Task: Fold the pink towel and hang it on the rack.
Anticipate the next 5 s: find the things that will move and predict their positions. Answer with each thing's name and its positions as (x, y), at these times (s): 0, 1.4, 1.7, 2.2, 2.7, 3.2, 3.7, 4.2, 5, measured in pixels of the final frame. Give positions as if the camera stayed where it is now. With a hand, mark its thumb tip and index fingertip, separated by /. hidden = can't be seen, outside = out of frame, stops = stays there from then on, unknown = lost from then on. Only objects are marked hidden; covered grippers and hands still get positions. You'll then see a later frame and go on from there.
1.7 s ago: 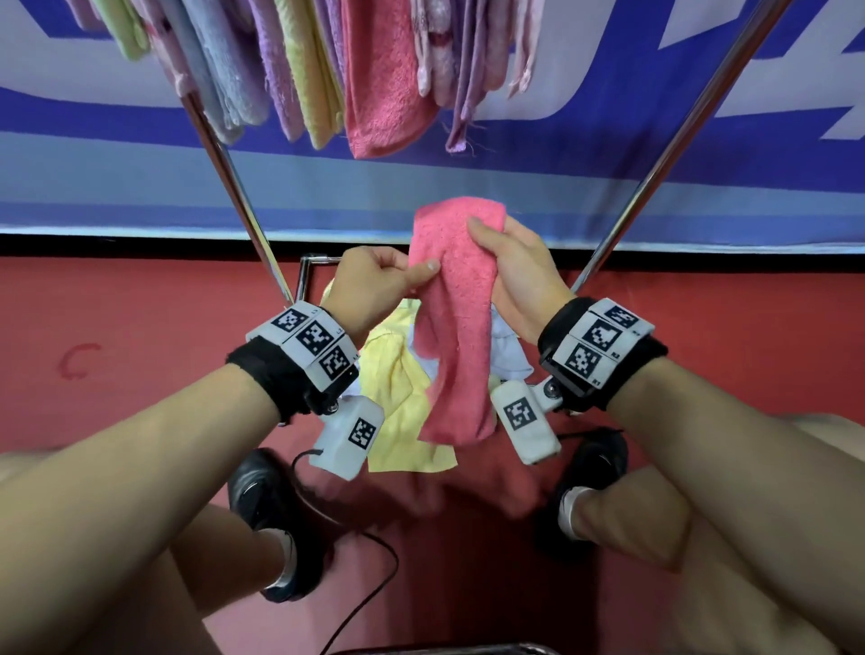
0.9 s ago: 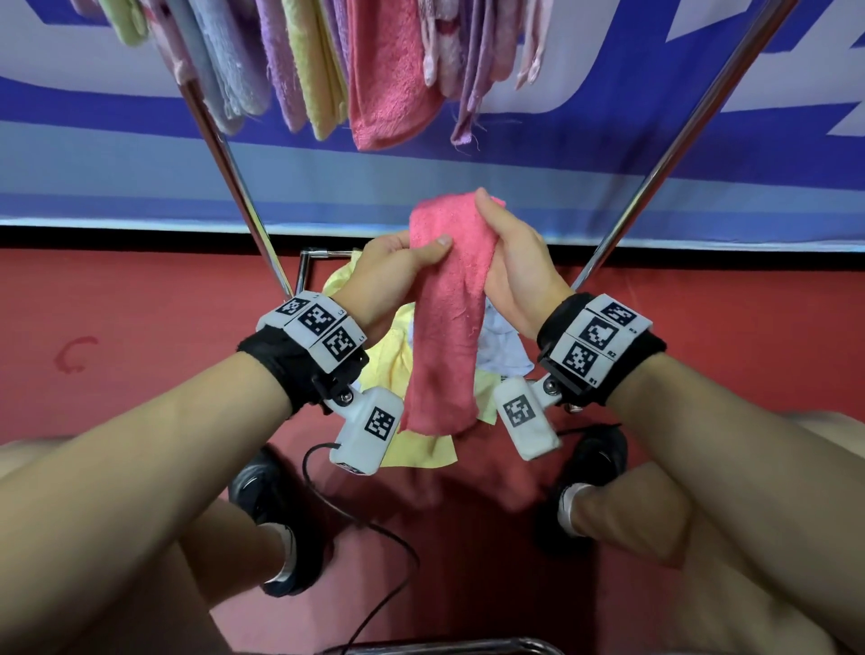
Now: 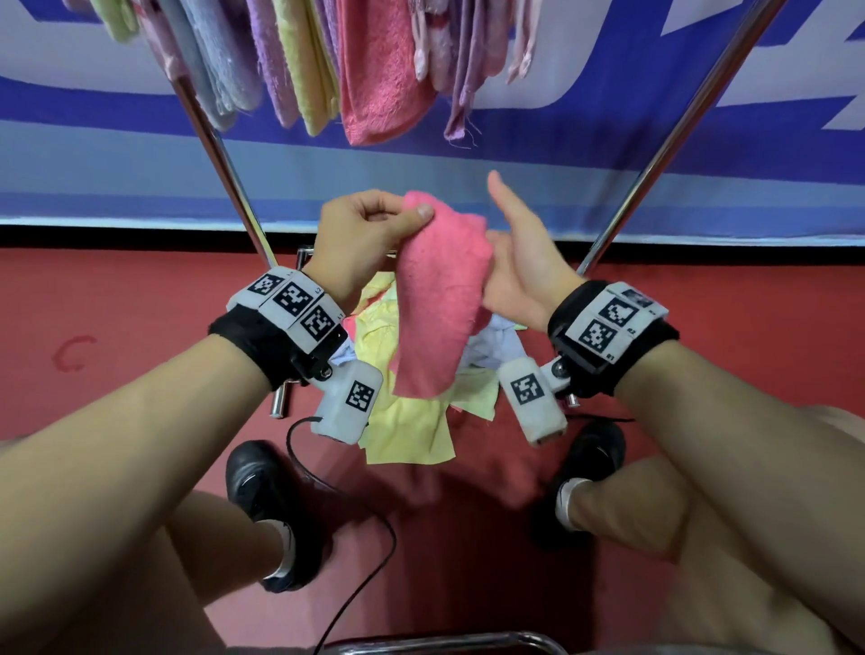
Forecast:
pink towel: (441, 284) (422, 279) (427, 279) (443, 270) (505, 251) hidden hidden hidden outside
left hand: (433, 217)/(420, 223) (395, 194)/(396, 207) (391, 193)/(393, 202) (439, 237)/(428, 227) (493, 163)/(489, 221) unknown
right hand: (472, 187)/(423, 222) (419, 232)/(410, 245) (428, 232)/(423, 231) (459, 205)/(458, 205) (460, 221)/(460, 226) unknown

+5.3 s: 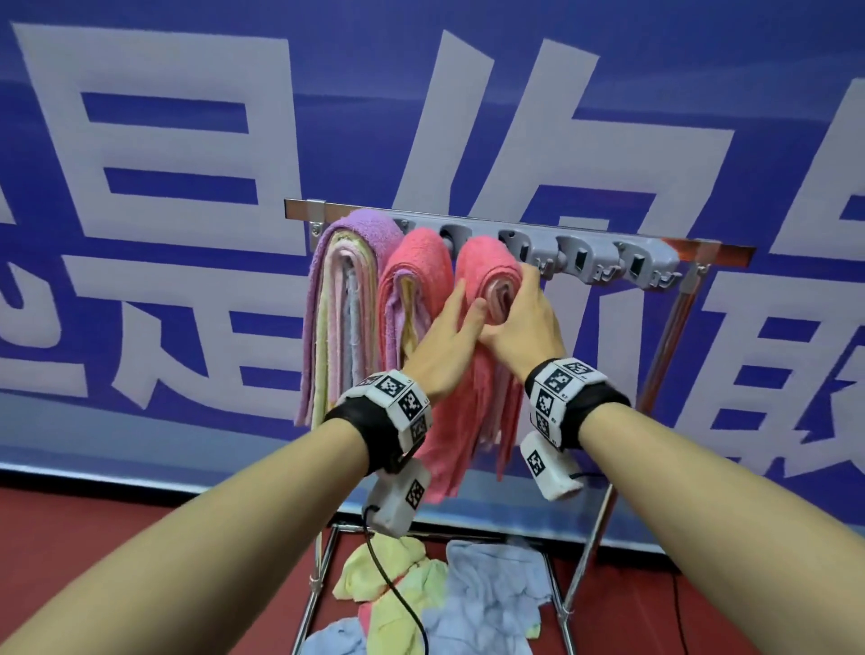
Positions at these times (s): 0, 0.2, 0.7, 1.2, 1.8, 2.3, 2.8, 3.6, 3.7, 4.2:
pink towel: (476, 351) (488, 362) (496, 362) (486, 333) (481, 325) (471, 326) (488, 331) (484, 327) (485, 326) (520, 345)
left hand: (483, 300)/(463, 279) (455, 317)/(440, 300) (465, 384)/(445, 379) (442, 362)/(438, 337) (454, 379)/(468, 354) (462, 443)/(467, 427) (467, 288)/(455, 251) (467, 391)/(460, 374) (471, 417)/(468, 408) (556, 409)/(505, 408)
right hand: (476, 319)/(514, 271) (492, 321)/(527, 272) (490, 320)/(530, 264) (468, 351)/(501, 319) (505, 343)/(525, 311) (472, 359)/(499, 335) (524, 296)/(510, 284) (504, 394)/(512, 403) (505, 397)/(511, 407) (545, 404)/(543, 418)

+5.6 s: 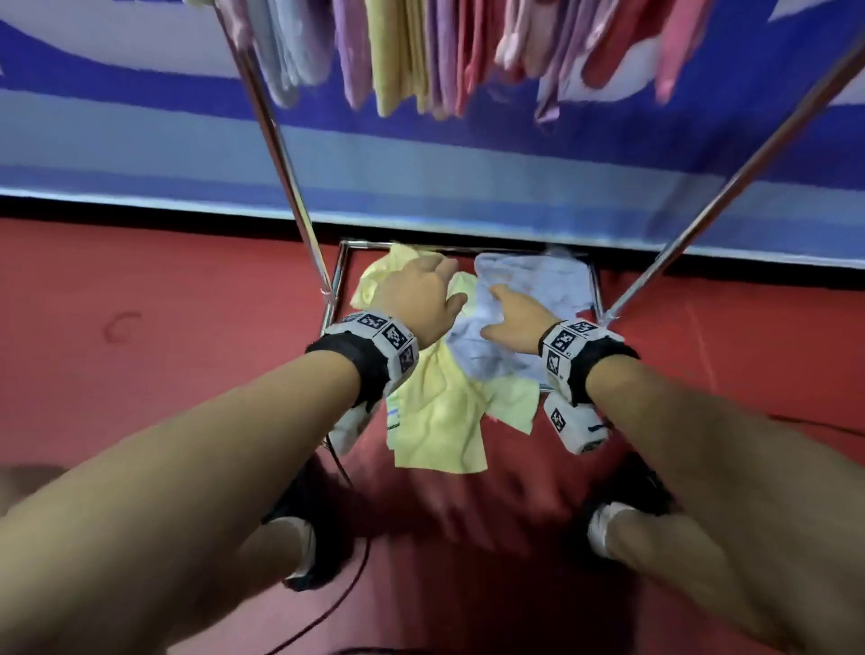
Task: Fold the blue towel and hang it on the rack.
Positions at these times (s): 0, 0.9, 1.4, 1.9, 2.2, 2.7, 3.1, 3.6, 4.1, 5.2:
light blue towel: (484, 344) (504, 335) (509, 368) (527, 320) (544, 271) (525, 325) (551, 327) (549, 324) (523, 329) (534, 295)
left hand: (463, 291)/(455, 260) (479, 331)/(463, 269) (469, 254)/(461, 250) (520, 192)/(512, 141) (496, 137)/(503, 152) (554, 82)/(525, 168) (625, 115)/(589, 99) (561, 201)/(536, 216) (513, 198)/(493, 199) (536, 89)/(530, 55)
right hand: (489, 325)/(497, 297) (497, 307)/(490, 307) (582, 292)/(575, 302) (549, 210)/(527, 194) (649, 148)/(650, 100) (518, 261)/(512, 235) (571, 161)/(583, 173) (594, 144)/(611, 197) (572, 203)/(613, 199) (643, 100)/(656, 92)

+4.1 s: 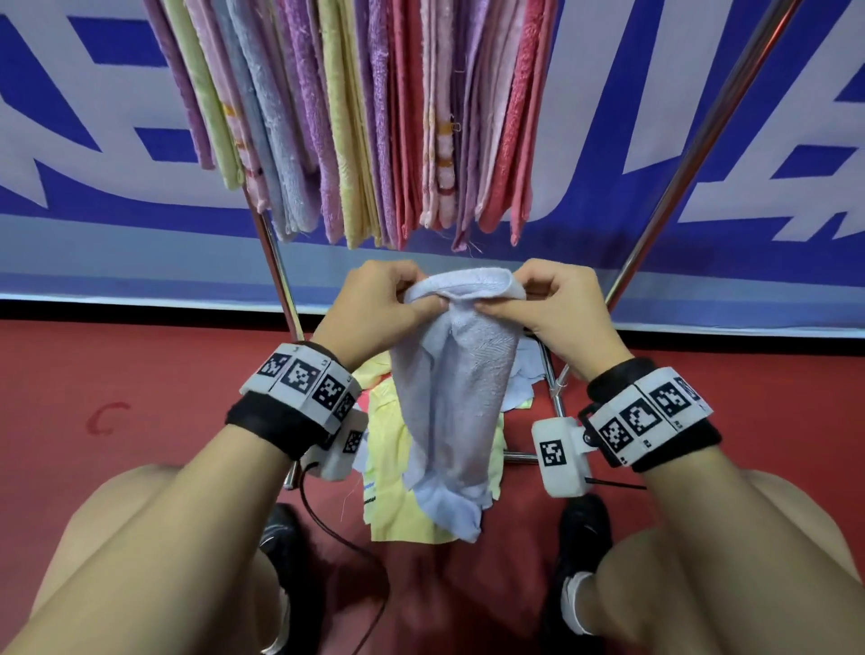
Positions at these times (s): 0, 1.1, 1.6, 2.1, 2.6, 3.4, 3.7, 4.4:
light blue towel: (454, 389) (456, 366) (468, 364) (459, 341) (465, 361) (453, 376) (445, 373) (465, 360)
left hand: (443, 303)/(430, 304) (445, 246)/(442, 228) (423, 265)/(435, 233) (409, 188)/(420, 199) (397, 274)/(454, 261) (439, 269)/(461, 221) (444, 255)/(423, 180) (446, 229)/(437, 263)
right hand: (477, 307)/(501, 303) (508, 249)/(518, 243) (512, 257)/(541, 255) (536, 215)/(542, 199) (524, 225)/(534, 214) (486, 273)/(487, 242) (467, 270)/(466, 252) (468, 291)/(467, 291)

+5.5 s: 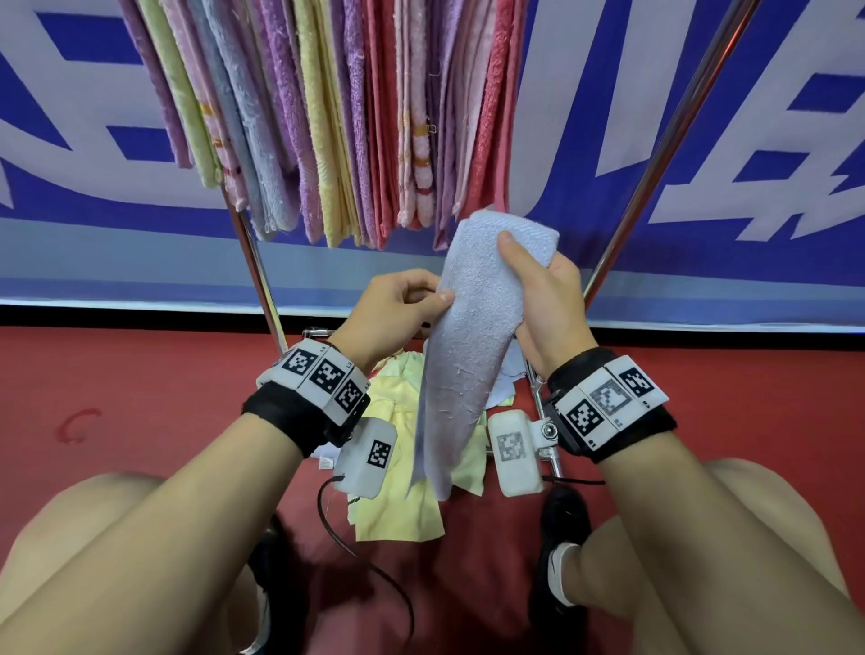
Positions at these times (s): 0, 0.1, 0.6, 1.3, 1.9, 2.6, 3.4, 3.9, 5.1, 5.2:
light blue towel: (470, 338) (470, 338) (455, 355) (452, 329) (458, 347) (452, 355) (473, 311) outside outside (535, 20)
left hand: (448, 296)/(454, 299) (444, 288)/(447, 297) (456, 280)/(449, 274) (428, 310)/(420, 317) (439, 304)/(436, 314) (441, 285)/(447, 298) (465, 198)/(483, 235) outside outside outside
right hand: (500, 241)/(490, 238) (505, 238)/(493, 236) (500, 237)/(452, 267) (474, 261)/(471, 252) (476, 260)/(488, 243) (485, 257)/(445, 286) (437, 264)/(424, 259) outside outside outside

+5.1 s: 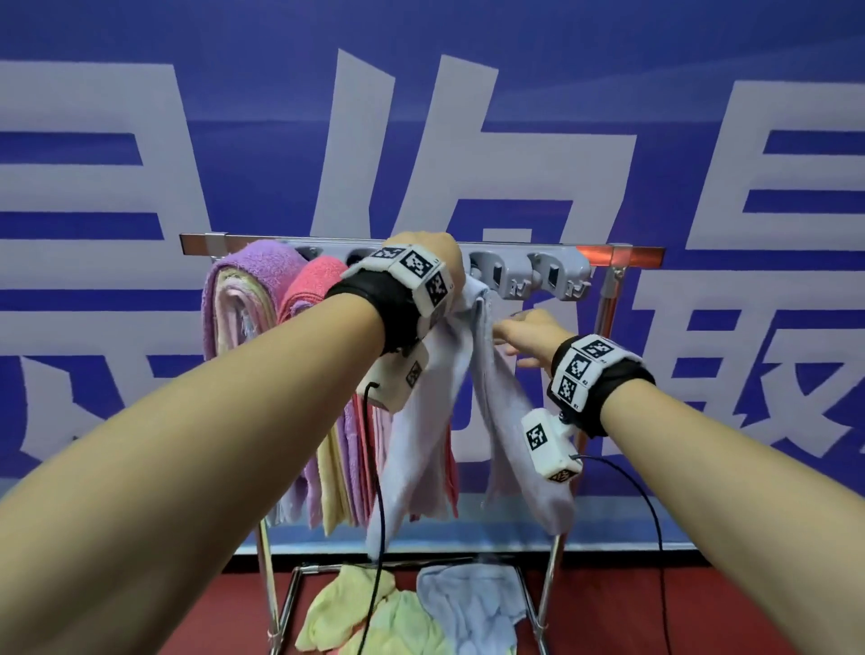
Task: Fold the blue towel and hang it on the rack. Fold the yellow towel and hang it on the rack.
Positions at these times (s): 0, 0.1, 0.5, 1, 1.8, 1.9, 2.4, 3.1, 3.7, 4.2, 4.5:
light blue towel: (459, 385) (458, 400) (462, 396) (497, 382) (474, 399) (471, 400) (461, 473) stops
yellow towel: (378, 646) (378, 646) (378, 646) (378, 646) (378, 646) (378, 646) (378, 646) (378, 646) outside outside outside
left hand: (443, 277)/(436, 280) (444, 273)/(443, 291) (477, 273)/(467, 313) (459, 354)/(450, 349) (440, 362)/(451, 343) (452, 388)/(462, 368) (437, 551)/(431, 555) outside/(360, 653) outside/(364, 633) (360, 593)/(366, 583) (431, 615)/(423, 581)
right hand: (484, 331)/(495, 339) (482, 333)/(481, 336) (458, 330)/(464, 314) (482, 337)/(495, 318) (497, 365)/(495, 360) (496, 386)/(493, 385) (452, 544)/(467, 536) outside (396, 645)/(394, 652) (464, 636)/(482, 634) (434, 553)/(432, 554)

